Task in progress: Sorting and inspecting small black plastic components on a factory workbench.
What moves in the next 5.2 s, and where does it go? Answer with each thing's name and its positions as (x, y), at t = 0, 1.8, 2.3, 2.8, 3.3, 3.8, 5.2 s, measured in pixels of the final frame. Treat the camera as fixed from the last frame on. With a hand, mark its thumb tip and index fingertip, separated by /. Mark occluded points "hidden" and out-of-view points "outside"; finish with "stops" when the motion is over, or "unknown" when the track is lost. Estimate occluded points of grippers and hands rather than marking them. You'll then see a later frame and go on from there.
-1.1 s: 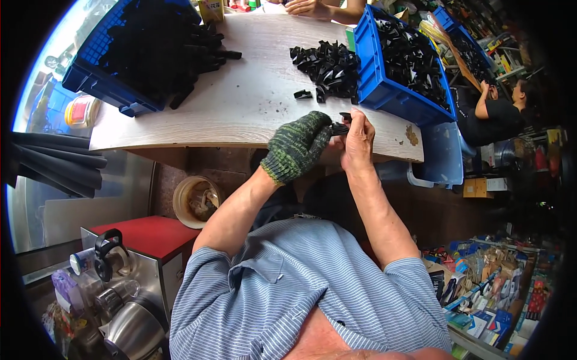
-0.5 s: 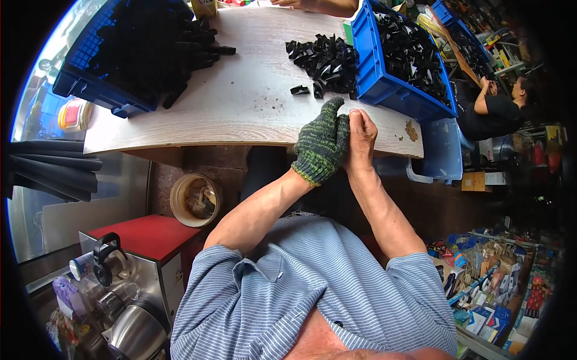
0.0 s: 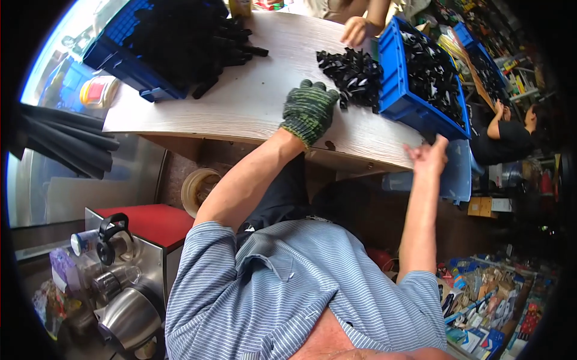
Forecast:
long black plastic piece: (205, 87) (249, 75) (255, 66) (338, 115) (366, 132) hidden hidden
left hand: (328, 103)/(328, 101) (248, 94)/(244, 83) (256, 75)/(250, 64) (327, 114)/(331, 112) (353, 133)/(356, 124) (361, 137)/(364, 122) (371, 128)/(369, 119)
right hand: (439, 134)/(427, 142) (377, 119)/(369, 133) (376, 119)/(369, 133) (380, 120)/(368, 130) (379, 123)/(370, 130) (379, 126)/(373, 139) (377, 118)/(372, 120)

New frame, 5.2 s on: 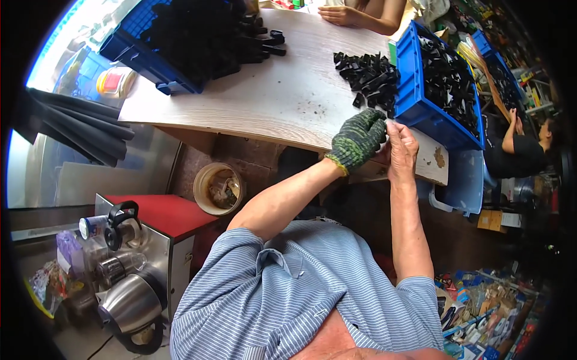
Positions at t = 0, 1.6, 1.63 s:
left hand: (383, 133)/(382, 124) (263, 94)/(256, 92) (267, 98)/(260, 96)

